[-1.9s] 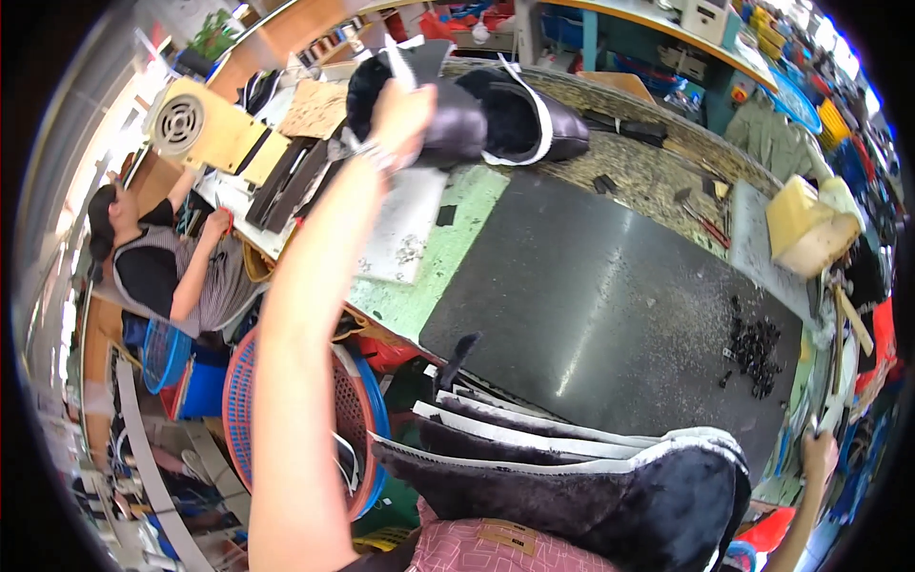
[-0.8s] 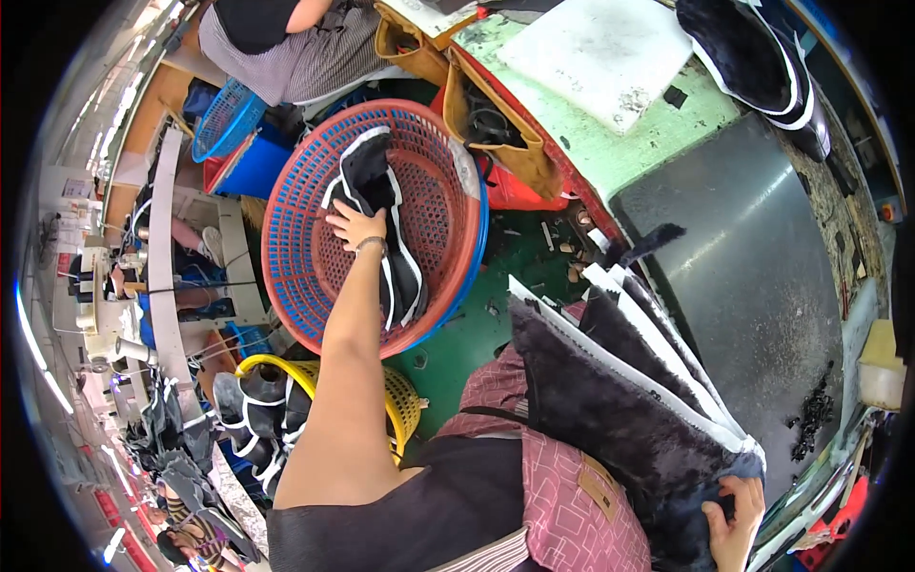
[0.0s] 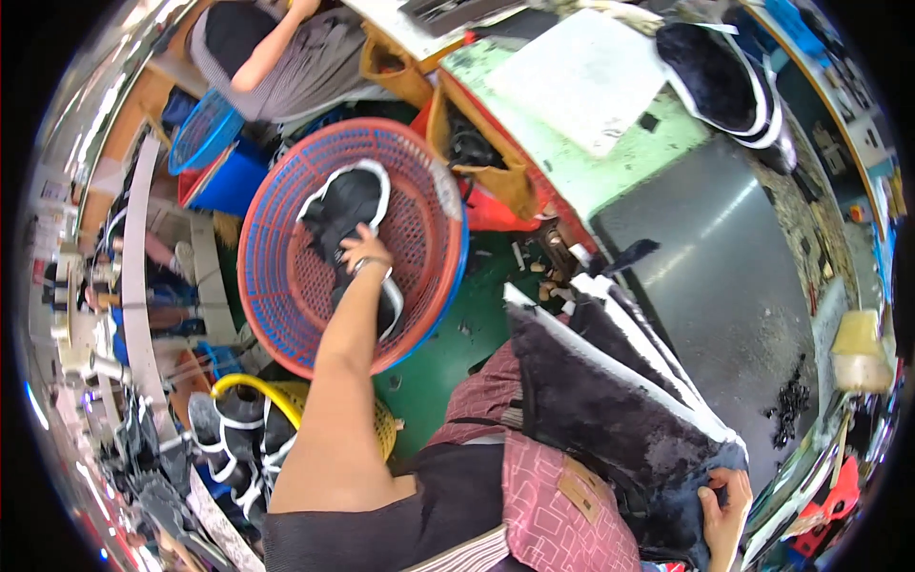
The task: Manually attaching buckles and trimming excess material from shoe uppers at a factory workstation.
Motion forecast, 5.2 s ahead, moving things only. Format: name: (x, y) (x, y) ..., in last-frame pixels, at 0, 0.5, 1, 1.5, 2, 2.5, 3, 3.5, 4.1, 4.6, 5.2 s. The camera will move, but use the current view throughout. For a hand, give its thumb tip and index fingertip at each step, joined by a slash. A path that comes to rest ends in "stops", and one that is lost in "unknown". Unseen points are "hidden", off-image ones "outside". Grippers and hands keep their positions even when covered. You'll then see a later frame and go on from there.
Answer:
black fur-lined boot upper: (365, 279) (397, 113) (672, 436) (636, 425) (681, 356) (697, 359) (699, 387) (705, 395) (701, 391) stops
black fur-lined boot upper: (350, 222) (363, 227) (615, 486) (699, 464) stops
black fur-lined boot upper: (622, 415) (592, 412) hidden hidden hidden hidden hidden hidden hidden hidden hidden
left hand: (382, 253)/(361, 225) (327, 119)/(354, 85) (717, 420)/(715, 396) (516, 341)/(605, 315) (839, 116)/(848, 158) (557, 145)/(561, 153) (778, 390)/(764, 375) (749, 394)/(750, 378) (753, 396)/(757, 387) (757, 399)/(769, 382) (756, 400)/(770, 384)
right hand: (701, 492)/(713, 481) (745, 473)/(766, 453) (716, 535)/(778, 470) (664, 565)/(678, 520) (729, 460)/(743, 434) (722, 444)/(729, 423) (768, 416)/(755, 391) (769, 413)/(772, 411) (779, 403)/(776, 388) (777, 395)/(772, 383) (778, 393)/(772, 382)

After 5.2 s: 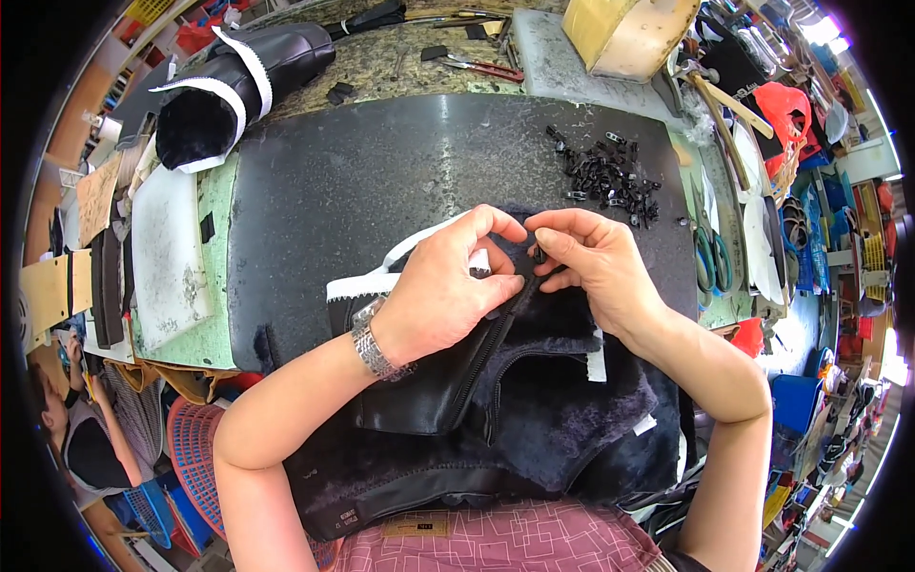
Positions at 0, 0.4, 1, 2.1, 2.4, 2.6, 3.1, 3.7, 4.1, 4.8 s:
black fur-lined boot upper: (466, 343) (464, 347) (471, 343) (465, 349) (464, 349) (460, 357) (460, 362) (452, 364) (459, 367) (381, 179)
small black zipper slider: (538, 253) (524, 276) (528, 294) (513, 278) (521, 280) (520, 290) (525, 299) (528, 309) (531, 316) (479, 252)
left hand: (517, 283)/(517, 243) (515, 279)/(518, 246) (532, 266)/(530, 270) (504, 256)/(506, 261) (510, 263)/(514, 269) (516, 268)/(512, 281) (520, 282)/(511, 293) (525, 281)/(520, 294) (526, 270)/(516, 282) (280, 161)/(299, 153)
right hand: (541, 234)/(527, 227) (529, 268)/(530, 257) (608, 372)/(593, 355) (534, 306)/(537, 234) (535, 297)/(540, 231) (537, 296)/(547, 239) (542, 318)/(546, 269) (536, 329)/(529, 306) (553, 340)/(548, 323) (525, 220)/(545, 164)

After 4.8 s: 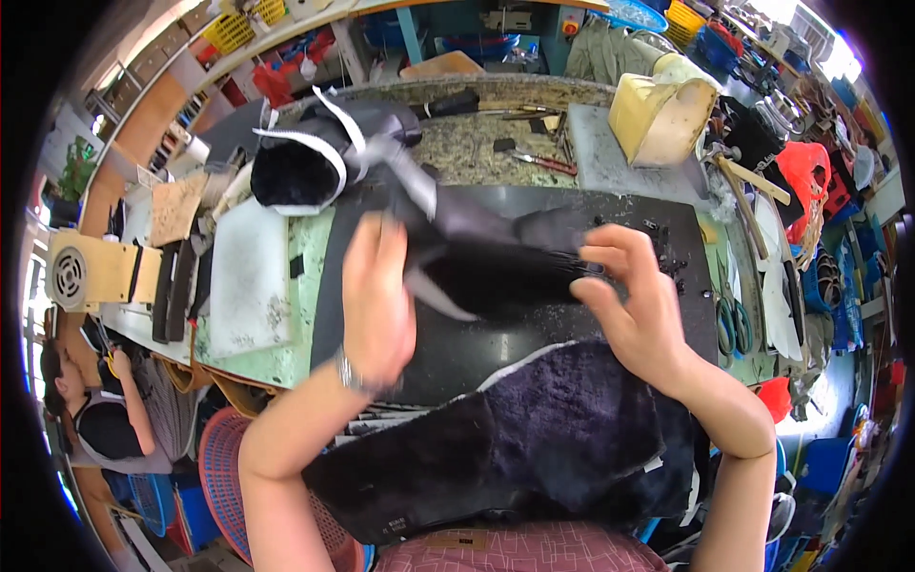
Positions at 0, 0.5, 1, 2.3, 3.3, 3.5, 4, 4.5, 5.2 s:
black fur-lined boot upper: (479, 250) (454, 314) (461, 323) (449, 381) (542, 335) (528, 331) (530, 342) (530, 343) (500, 318)
green-handled scissors: (731, 315) (731, 315) (731, 315) (731, 315) (737, 314) (734, 316) (669, 298) (645, 291) (653, 270)
small black zipper slider: (543, 310) (515, 271) (517, 271) (511, 290) hidden hidden hidden hidden hidden
left hand: (401, 224)/(415, 220) (386, 384)/(396, 364) (392, 390)/(396, 360) (480, 317)/(479, 294) (547, 292)/(545, 274) (575, 280)/(554, 299) (568, 278)/(565, 262) (568, 277)/(566, 264) (499, 231)/(483, 219)
right hand: (578, 288)/(593, 247) (504, 310)/(511, 220) (509, 310)/(514, 220) (530, 315)/(515, 236) (741, 322)/(753, 316) (735, 332)/(744, 322) (679, 336)/(691, 285) (650, 330)/(664, 284) (643, 292)/(678, 310)

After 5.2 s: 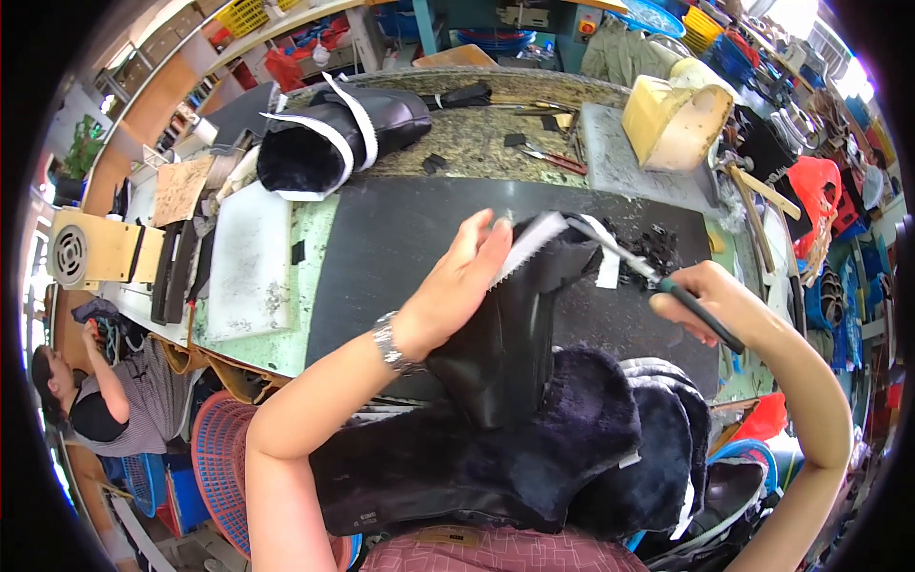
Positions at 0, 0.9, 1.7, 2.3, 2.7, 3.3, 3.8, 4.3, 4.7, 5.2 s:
black fur-lined boot upper: (320, 149) (320, 149) (158, 339) (327, 520) stops
black fur-lined boot upper: (392, 120) (392, 120) (200, 282) (273, 439) hidden hidden hidden hidden hidden hidden
black fur-lined boot upper: (503, 322) (287, 179) (135, 388) (298, 517) (298, 517) hidden hidden hidden hidden hidden
black fur-lined boot upper: (486, 458) (486, 458) (486, 458) (454, 439) (463, 411) (517, 399) (514, 403) (516, 399) stops
green-handled scissors: (661, 283) (765, 321) (761, 325) (755, 329) stops
small black zipper slider: hidden hidden hidden hidden hidden (622, 284) (590, 324) (599, 316) (591, 322) (586, 339)
left hand: (507, 234)/(492, 219) (393, 142)/(345, 121) (139, 353)/(140, 341) (293, 477)/(244, 463) (338, 403)/(348, 382) (571, 359)/(551, 342) (561, 343)/(558, 313) (577, 330)/(575, 327) (582, 325)/(579, 322) (587, 322)/(583, 323)
right hand: (649, 304)/(682, 324) (767, 334)/(783, 321) (763, 317)/(780, 303) (602, 463)/(562, 439) (570, 435)/(544, 412) (629, 287)/(629, 279) (596, 329)/(588, 317) (608, 321)/(600, 277) (596, 342)/(585, 272) (609, 396)/(600, 387)

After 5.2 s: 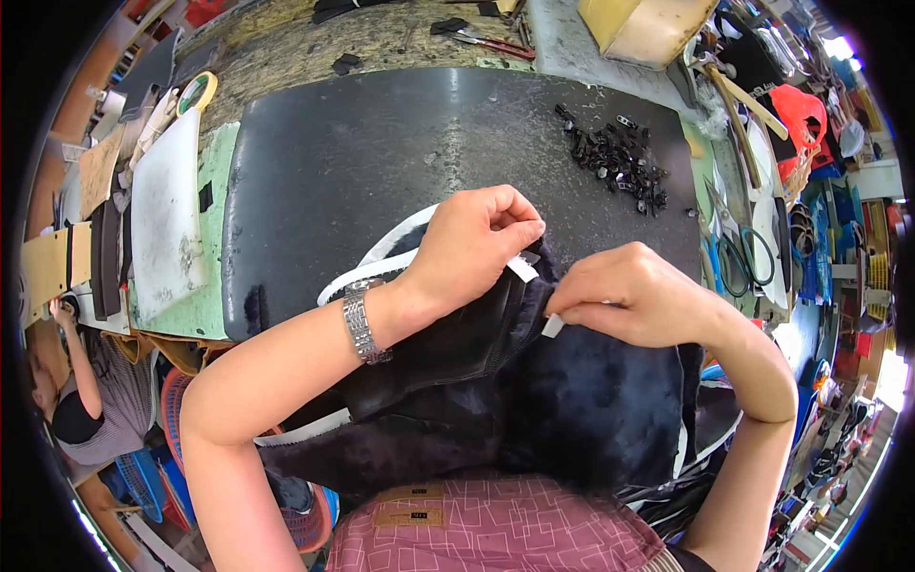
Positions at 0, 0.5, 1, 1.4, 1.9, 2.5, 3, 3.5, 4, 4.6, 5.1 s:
black fur-lined boot upper: (450, 336) (448, 335) (417, 327) (396, 345) (404, 350) (402, 337) (422, 336) (346, 168) (389, 234) (391, 227) (493, 223)
small black zipper slider: (538, 249) (505, 243) (454, 235) (393, 227) (423, 229) (444, 228) (460, 194) (474, 165) (486, 140) (498, 135) hidden
left hand: (537, 227)/(532, 230) (531, 219)/(525, 222) (369, 217)/(366, 218) (382, 204)/(383, 199) (392, 212)/(395, 207) (418, 234)/(438, 228) (423, 212)/(435, 221) (260, 82)/(270, 111) (370, 334)/(367, 307) (347, 312)/(347, 280) (491, 204)/(475, 188)
right hand: (571, 324)/(559, 312) (548, 334)/(551, 319) (507, 302)/(512, 275) (460, 263)/(423, 156) (459, 265)/(410, 135) (461, 258)/(427, 150) (483, 313)/(462, 302) (523, 319)/(516, 328) (467, 194)/(508, 42) (468, 189)/(486, 52) (730, 255)/(738, 233)

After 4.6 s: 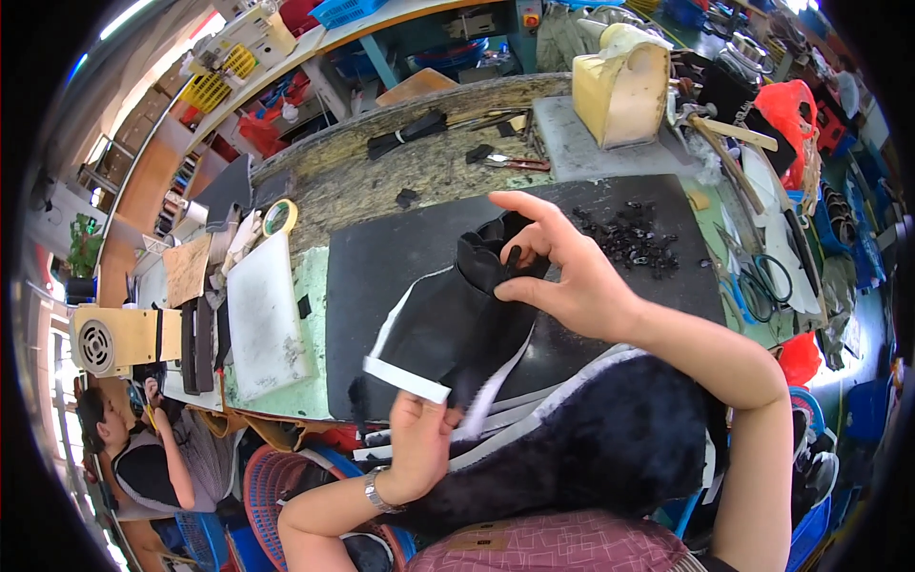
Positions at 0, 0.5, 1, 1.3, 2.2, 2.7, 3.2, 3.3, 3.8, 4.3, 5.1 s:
black fur-lined boot upper: (457, 326) (527, 314) (508, 336) (507, 342) (509, 347) (511, 355) (499, 349) (505, 336) (338, 176) (365, 185) (365, 185)
black fur-lined boot upper: (572, 450) (572, 450) (572, 450) (572, 450) (572, 450) (572, 450) (572, 450) (572, 450) (572, 450) (561, 457) (524, 365)
green-handled scissors: (755, 275) (748, 269) (664, 295) (636, 305) (614, 307) (623, 322) (617, 321) (648, 298) (756, 256) (742, 278) (742, 278)
left hand: (431, 388)/(430, 366) (519, 302)/(508, 293) (529, 303)/(523, 300) (527, 299)/(519, 291) (533, 300)/(527, 291) (553, 302)/(544, 290) (508, 244)/(498, 231) (480, 273)/(462, 232) (339, 162)/(332, 164) (397, 519)/(428, 514) (540, 352)/(556, 319)
right hand: (502, 295)/(494, 203) (748, 284)/(749, 261) (688, 335)/(693, 279) (674, 329)/(665, 277) (644, 343)/(663, 298) (642, 362)/(689, 320) (629, 354)/(678, 335) (650, 323)/(688, 336) (759, 269)/(775, 253) (649, 512)/(620, 482) (606, 326)/(600, 307)

